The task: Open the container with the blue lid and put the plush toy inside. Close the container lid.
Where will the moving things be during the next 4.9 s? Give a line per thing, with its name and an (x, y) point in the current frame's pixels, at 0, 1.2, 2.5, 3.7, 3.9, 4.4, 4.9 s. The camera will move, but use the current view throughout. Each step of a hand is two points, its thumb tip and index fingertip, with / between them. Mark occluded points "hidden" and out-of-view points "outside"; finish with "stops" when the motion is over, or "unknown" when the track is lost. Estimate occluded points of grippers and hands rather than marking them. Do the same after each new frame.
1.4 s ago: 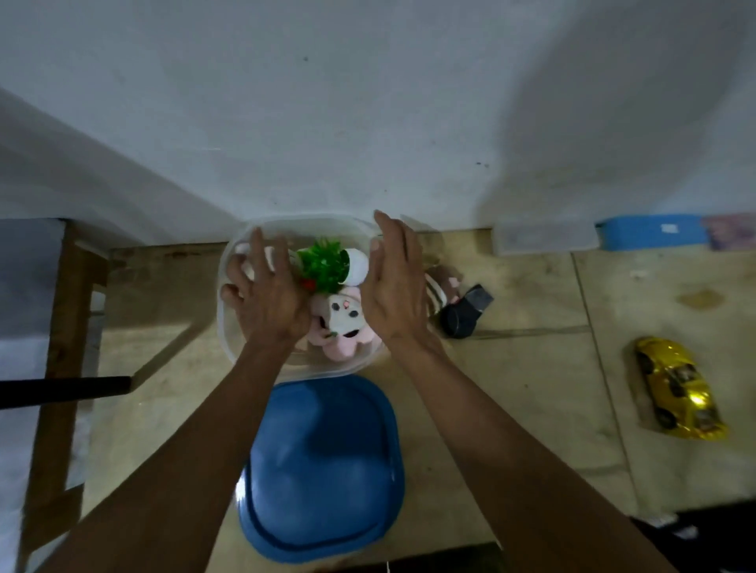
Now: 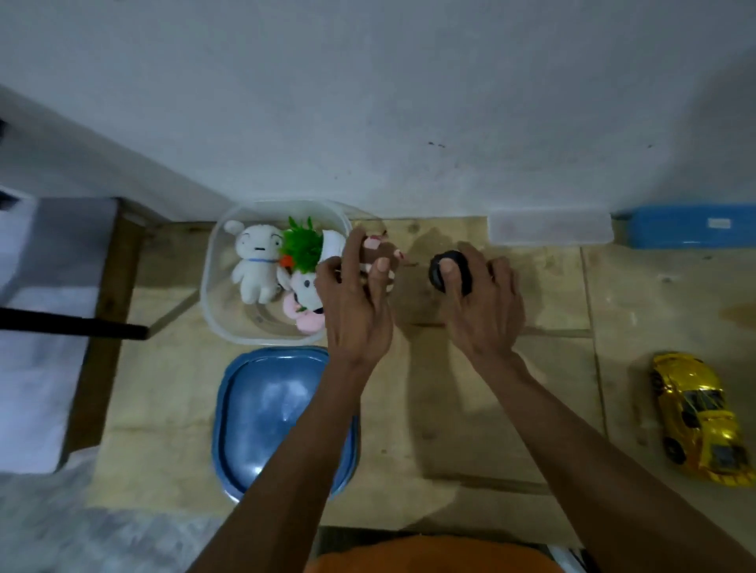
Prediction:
blue container lid: (283, 423) (283, 423) (256, 428) (296, 271) (310, 271) (313, 268) (316, 269)
brown and pink plush toy: (377, 258) (256, 281) (210, 335) hidden hidden hidden hidden
small black round object with grey end: (451, 273) hidden (258, 312) hidden hidden hidden hidden
left hand: (376, 259)/(356, 231) (245, 261)/(241, 237) (199, 442)/(158, 402) (256, 264)/(228, 246) (276, 267)/(237, 234) (301, 278)/(246, 225) (301, 277)/(261, 227)
right hand: (451, 258)/(462, 250) (277, 256)/(297, 224) (296, 443)/(345, 410) (339, 265)/(368, 235) (340, 262)/(381, 230) (339, 265)/(378, 227) (329, 267)/(365, 229)

